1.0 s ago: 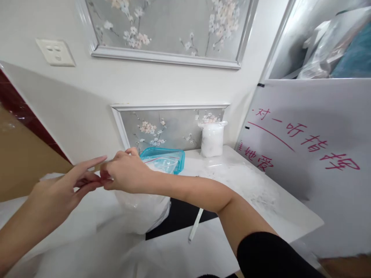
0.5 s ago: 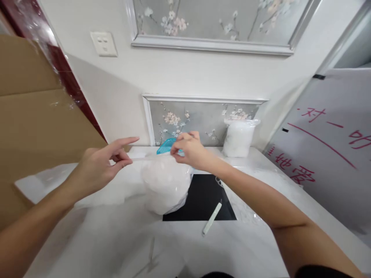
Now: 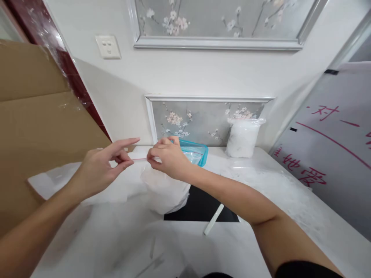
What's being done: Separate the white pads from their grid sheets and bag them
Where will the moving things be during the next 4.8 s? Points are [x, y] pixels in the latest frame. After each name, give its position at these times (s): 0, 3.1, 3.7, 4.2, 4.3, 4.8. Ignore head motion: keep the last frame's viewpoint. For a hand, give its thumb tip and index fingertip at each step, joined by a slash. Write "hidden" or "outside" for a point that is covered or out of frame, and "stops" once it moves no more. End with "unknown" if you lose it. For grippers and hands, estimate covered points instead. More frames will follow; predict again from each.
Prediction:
clear zip bag of white pads: [166, 186] hidden [270, 155] stops
pale green pen-shaped craft knife: [214, 219] [214, 219] [214, 219] [214, 224] [207, 208] [229, 178]
white grid sheet of pre-cut pads: hidden [129, 173] [122, 179] [104, 153] [99, 144] [195, 185]
left hand: [133, 159]/[137, 140] [164, 190]/[163, 194] [126, 182]/[122, 177] unknown

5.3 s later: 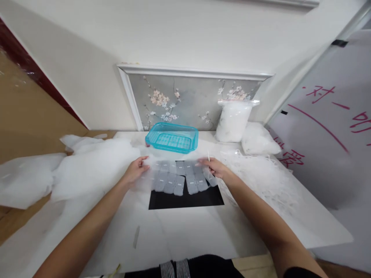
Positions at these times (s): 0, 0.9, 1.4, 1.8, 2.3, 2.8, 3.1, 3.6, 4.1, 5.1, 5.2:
pale green pen-shaped craft knife: [209, 161] [211, 169] [211, 171] [220, 169] [225, 171] [224, 177] [224, 177] [242, 153] [214, 180] [214, 182] [213, 187]
small stack of white pads: hidden hidden hidden hidden hidden hidden [207, 169] [223, 148] [199, 172] stops
left hand: [152, 166]/[149, 159] [147, 182]/[147, 170] unknown
right hand: [199, 162]/[198, 163] [210, 177]/[210, 166] [209, 180]/[210, 166] [217, 171]/[216, 164] [213, 169]/[213, 170] [211, 180]/[213, 181] [212, 179]/[214, 180] [225, 151]/[223, 153] [204, 182]/[206, 185] [204, 184]/[207, 187] [202, 187]/[204, 189]

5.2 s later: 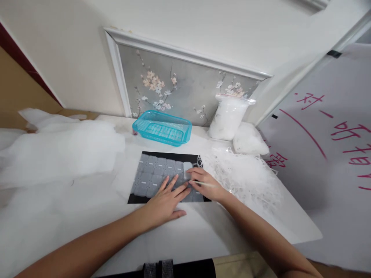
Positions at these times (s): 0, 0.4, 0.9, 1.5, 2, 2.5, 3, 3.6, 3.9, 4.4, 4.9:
pale green pen-shaped craft knife: [201, 183] [227, 148] [194, 177] [193, 187] [230, 142] [188, 128] [192, 175] [191, 178] [185, 194] [189, 172] [195, 176]
small stack of white pads: [187, 168] [210, 144] [179, 167] [182, 164] [207, 138] [172, 138] stops
left hand: [184, 214]/[193, 189] [185, 215]/[191, 191] [173, 213]/[179, 191] [172, 212]/[180, 191] [173, 214]/[180, 193] [179, 220]/[182, 194] [176, 217]/[176, 192] [175, 212]/[176, 193] stops
right hand: [190, 183]/[192, 185] [208, 148]/[210, 153] [181, 181]/[185, 185] [186, 172]/[185, 174] [209, 136]/[211, 141] [173, 136]/[177, 140] [176, 177]/[180, 178] [177, 181]/[180, 183] [175, 182]/[172, 182] [177, 177]/[180, 180] [181, 180]/[182, 180]

